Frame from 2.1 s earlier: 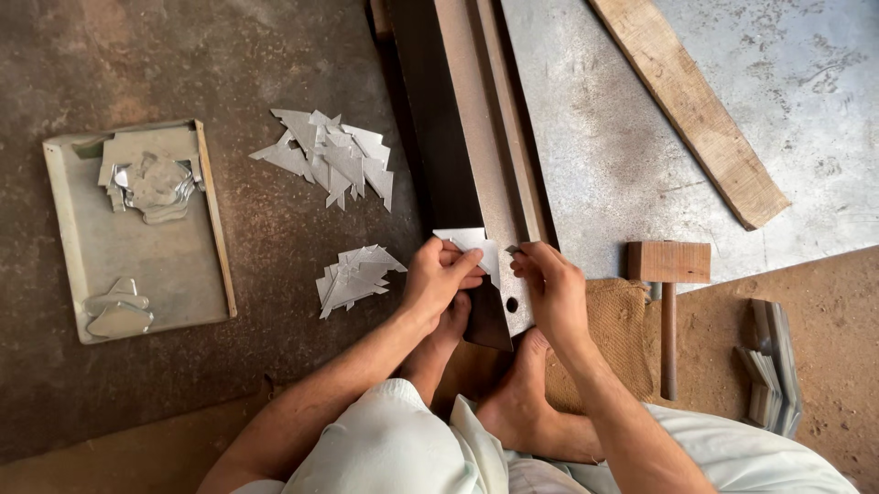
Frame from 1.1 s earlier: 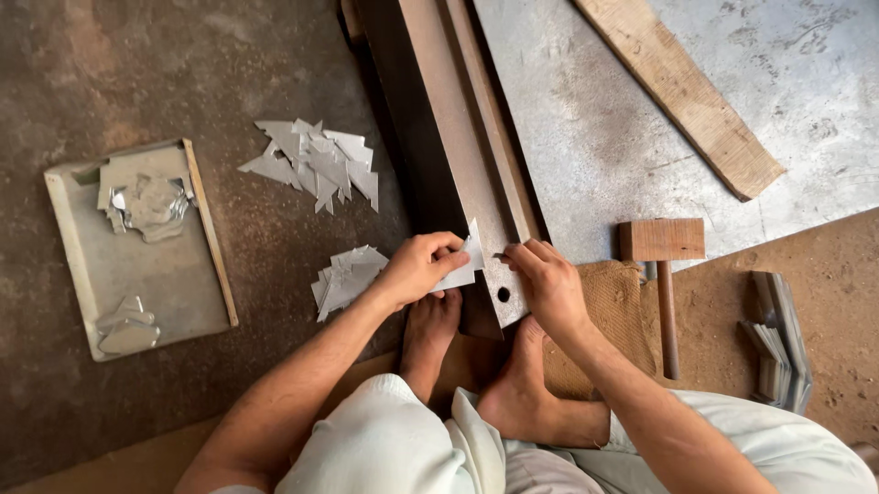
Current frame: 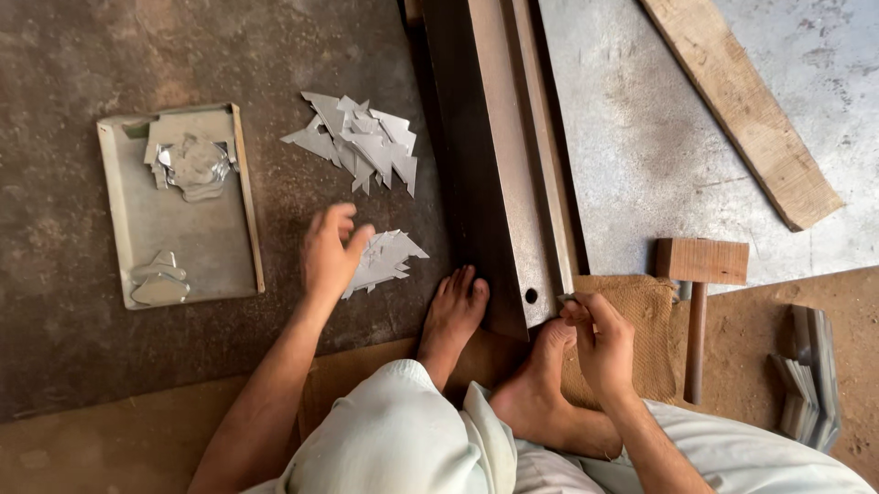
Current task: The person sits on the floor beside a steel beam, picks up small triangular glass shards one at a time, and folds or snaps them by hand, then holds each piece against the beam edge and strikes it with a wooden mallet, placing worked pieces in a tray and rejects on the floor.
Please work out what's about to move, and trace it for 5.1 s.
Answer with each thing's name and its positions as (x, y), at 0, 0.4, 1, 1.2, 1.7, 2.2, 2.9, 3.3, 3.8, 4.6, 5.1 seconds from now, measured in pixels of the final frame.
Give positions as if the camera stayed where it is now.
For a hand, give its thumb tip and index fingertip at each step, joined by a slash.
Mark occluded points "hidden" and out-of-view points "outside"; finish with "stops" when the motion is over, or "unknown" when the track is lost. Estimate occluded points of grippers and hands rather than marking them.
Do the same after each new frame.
notched triangular metal piece: hidden (366, 273) (479, 268) (493, 251) (494, 235) (496, 237) (501, 267) (500, 264) (499, 264) hidden hidden
small flat metal marking gauge: (566, 298) (544, 287) (508, 278) (523, 262) (522, 232) (524, 252) (525, 260) (526, 265) (522, 261) (537, 298) (523, 289)
left hand: (373, 230)/(350, 205) (359, 278)/(349, 269) (467, 277)/(459, 230) (486, 255)/(486, 252) (500, 245)/(489, 242) (503, 250)/(491, 249) (503, 263)/(501, 259) (505, 260)/(499, 255) (503, 259)/(498, 254) (385, 276)/(365, 260) (407, 243)/(404, 237)
right hand: (572, 306)/(571, 302) (549, 295)/(550, 287) (497, 288)/(498, 279) (524, 273)/(520, 265) (529, 242)/(530, 237) (536, 260)/(531, 255) (529, 266)/(528, 258) (540, 272)/(537, 264) (534, 262)/(528, 258) (546, 310)/(543, 299) (533, 297)/(526, 285)

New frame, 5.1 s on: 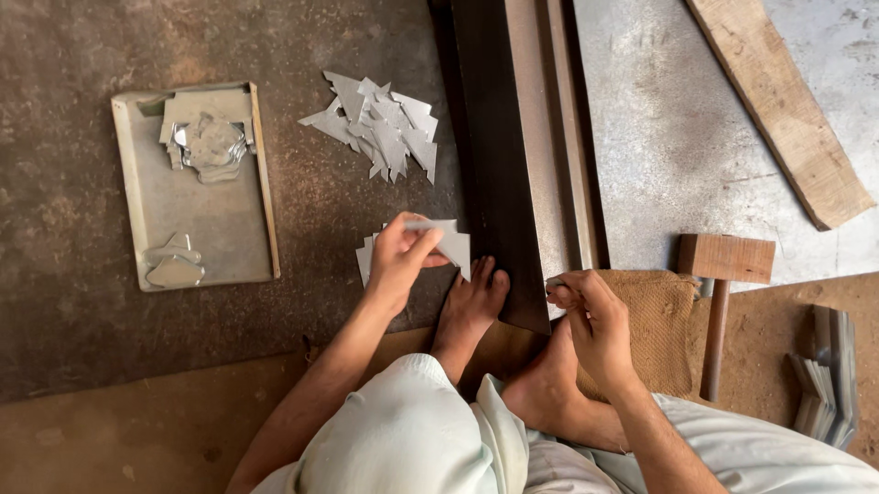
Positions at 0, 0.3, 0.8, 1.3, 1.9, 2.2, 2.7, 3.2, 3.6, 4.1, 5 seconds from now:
notched triangular metal piece: (448, 240) (517, 228) (522, 226) (527, 232) (529, 252) (522, 249) hidden hidden hidden hidden hidden
notched triangular metal piece: hidden hidden hidden hidden hidden hidden hidden (437, 264) (510, 245) (526, 224) (527, 242)
small flat metal marking gauge: (555, 284) (563, 252) (552, 255) (579, 275) (558, 243) (561, 290) (564, 292) (513, 314) (535, 266) (561, 223) (587, 258)
left hand: (435, 234)/(432, 227) (517, 235)/(507, 222) (522, 235)/(505, 229) (525, 235)/(522, 227) (530, 248)/(527, 236) (521, 239)/(520, 230) (417, 262)/(403, 223) (438, 273)/(436, 261) (486, 250)/(501, 223) (527, 228)/(522, 224) (528, 235)/(526, 235)
right hand: (564, 293)/(558, 281) (568, 265)/(573, 254) (564, 255)/(558, 246) (587, 286)/(582, 273) (572, 249)/(564, 238) (581, 296)/(569, 283) (581, 305)/(575, 292) (522, 314)/(518, 305) (530, 278)/(529, 268) (577, 235)/(570, 223) (595, 271)/(583, 255)

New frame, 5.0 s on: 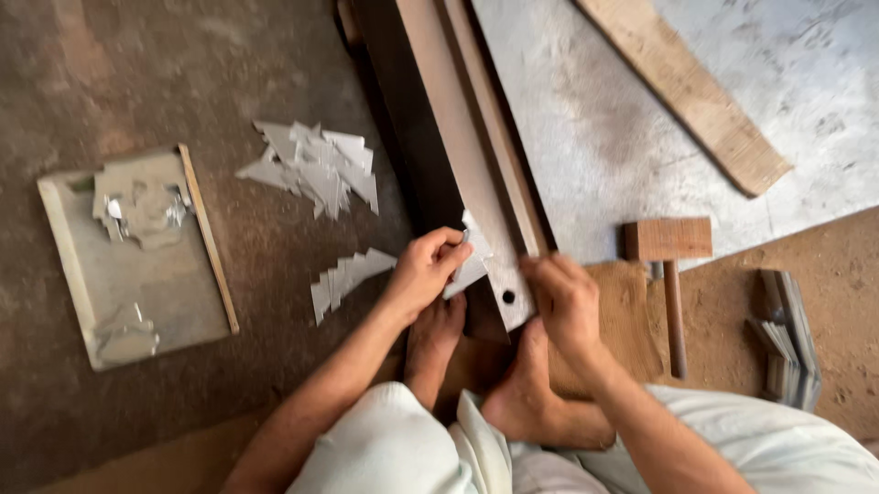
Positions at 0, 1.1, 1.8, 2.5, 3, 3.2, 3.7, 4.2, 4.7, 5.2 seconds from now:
notched triangular metal piece: hidden hidden (372, 261) (465, 237) (468, 235) (468, 234) (474, 259) (477, 258) hidden hidden
small flat metal marking gauge: (526, 263) (495, 243) (506, 304) (496, 246) (501, 251) (497, 231) (502, 227) (499, 246) (555, 285) (466, 287)
left hand: (469, 249)/(469, 249) (476, 260)/(472, 259) (369, 277)/(362, 253) (463, 242)/(461, 237) (467, 237)/(462, 238) (468, 241)/(462, 243) (473, 254)/(471, 255) (477, 251)/(474, 250) (356, 275)/(326, 253) (389, 274)/(385, 257)
right hand: (536, 274)/(521, 261) (518, 257)/(499, 244) (519, 310)/(511, 300) (511, 258)/(504, 248) (512, 247)/(501, 240) (513, 243)/(503, 232) (515, 235)/(506, 224) (515, 255)/(504, 249) (572, 291)/(562, 281) (480, 290)/(477, 282)

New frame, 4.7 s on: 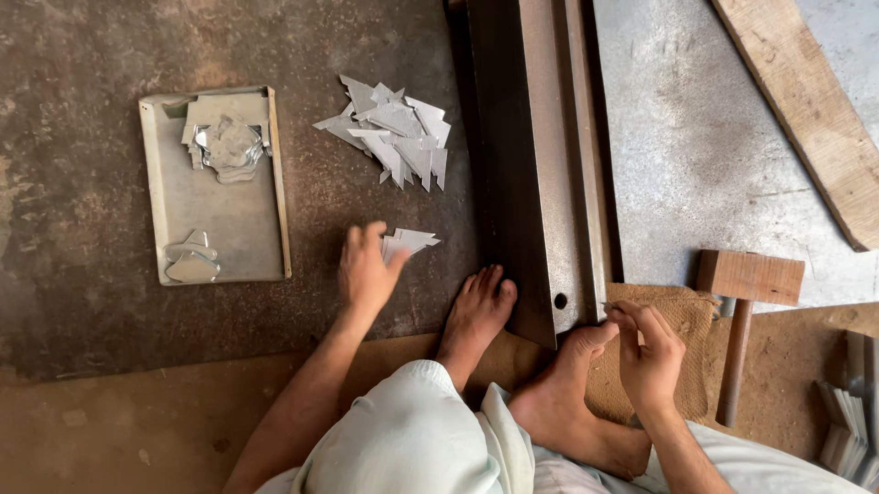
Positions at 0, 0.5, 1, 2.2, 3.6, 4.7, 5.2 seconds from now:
notched triangular metal piece: hidden (458, 263) (531, 235) (536, 261) hidden hidden hidden
notched triangular metal piece: hidden hidden hidden hidden (520, 235) (532, 264) (489, 191)
small flat metal marking gauge: (608, 306) (522, 293) (587, 246) (563, 235) (573, 263) (590, 257) (571, 298)
left hand: (404, 251)/(380, 224) (441, 260)/(441, 242) (534, 245)/(529, 238) (539, 254)/(536, 253) (513, 239)/(508, 227) (539, 254)/(537, 246) (479, 188)/(483, 191)
right hand: (626, 316)/(618, 303) (534, 297)/(533, 288) (596, 258)/(593, 249) (584, 245)/(579, 231) (580, 274)/(584, 264) (606, 271)/(598, 259) (597, 311)/(585, 298)

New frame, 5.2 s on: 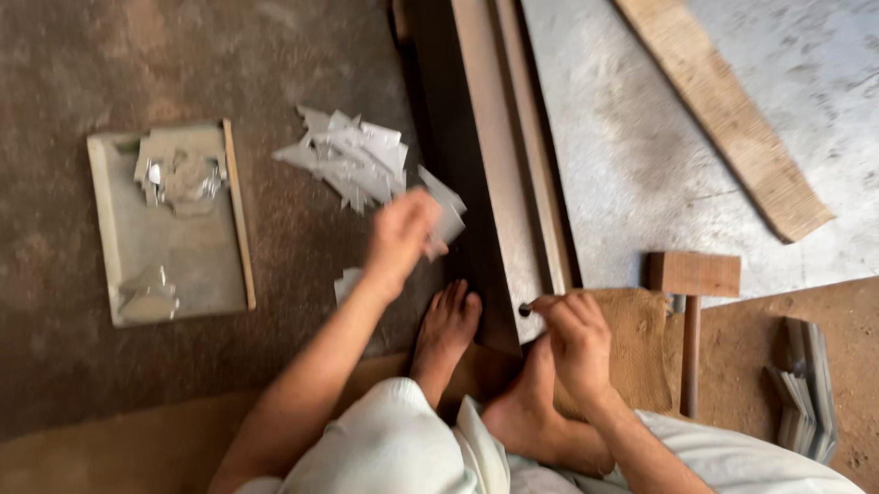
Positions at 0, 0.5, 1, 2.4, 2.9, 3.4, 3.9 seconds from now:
notched triangular metal piece: (365, 287) (378, 288) (482, 249) (490, 278) (436, 254) (363, 256) (390, 248)
small flat metal marking gauge: (530, 306) (528, 305) (518, 269) (510, 255) (574, 360) (592, 352) (592, 352)
bundle of bent metal strips: (806, 391) (806, 391) (806, 391) (806, 391) (806, 391) (806, 402) (852, 317)
left hand: (432, 206)/(437, 209) (383, 290)/(371, 282) (473, 246)/(472, 244) (495, 269)/(489, 270) (444, 263)/(425, 238) (371, 262)/(359, 246) (433, 246)/(417, 222)
right hand: (551, 315)/(538, 304) (531, 308)/(527, 299) (524, 274)/(523, 267) (522, 264)/(515, 255) (595, 370)/(607, 336) (779, 412)/(830, 395) (796, 337)/(814, 313)

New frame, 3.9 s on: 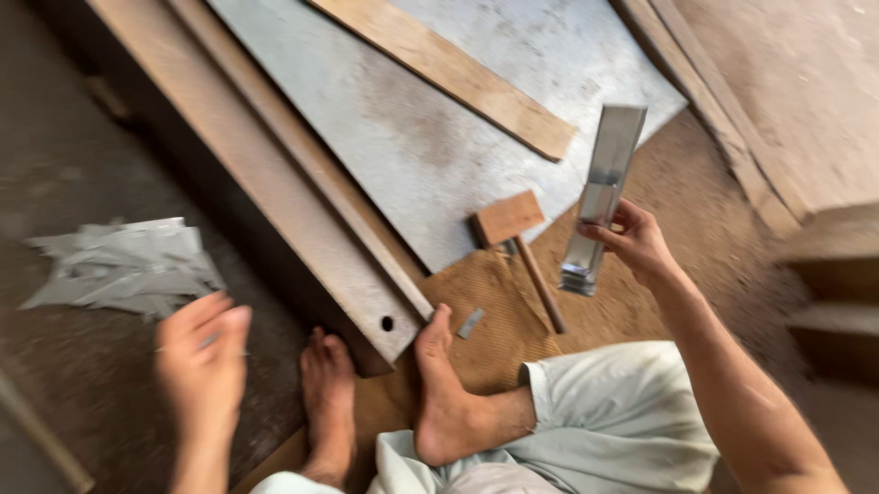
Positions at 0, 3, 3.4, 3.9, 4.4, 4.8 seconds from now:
notched triangular metal piece: (213, 339) (192, 347) (192, 347) (207, 354) (295, 286) (300, 289)
small flat metal marking gauge: (470, 322) (470, 322) (470, 322) (443, 337) (429, 346) (429, 346)
bundle of bent metal strips: (603, 199) outside outside hidden hidden hidden
wooden mallet: (516, 235) (516, 235) (516, 235) (516, 235) (505, 245) (455, 267)
left hand: (243, 317)/(214, 301) outside outside (219, 362)/(166, 347) (291, 292)/(284, 278) (287, 295)/(280, 278)

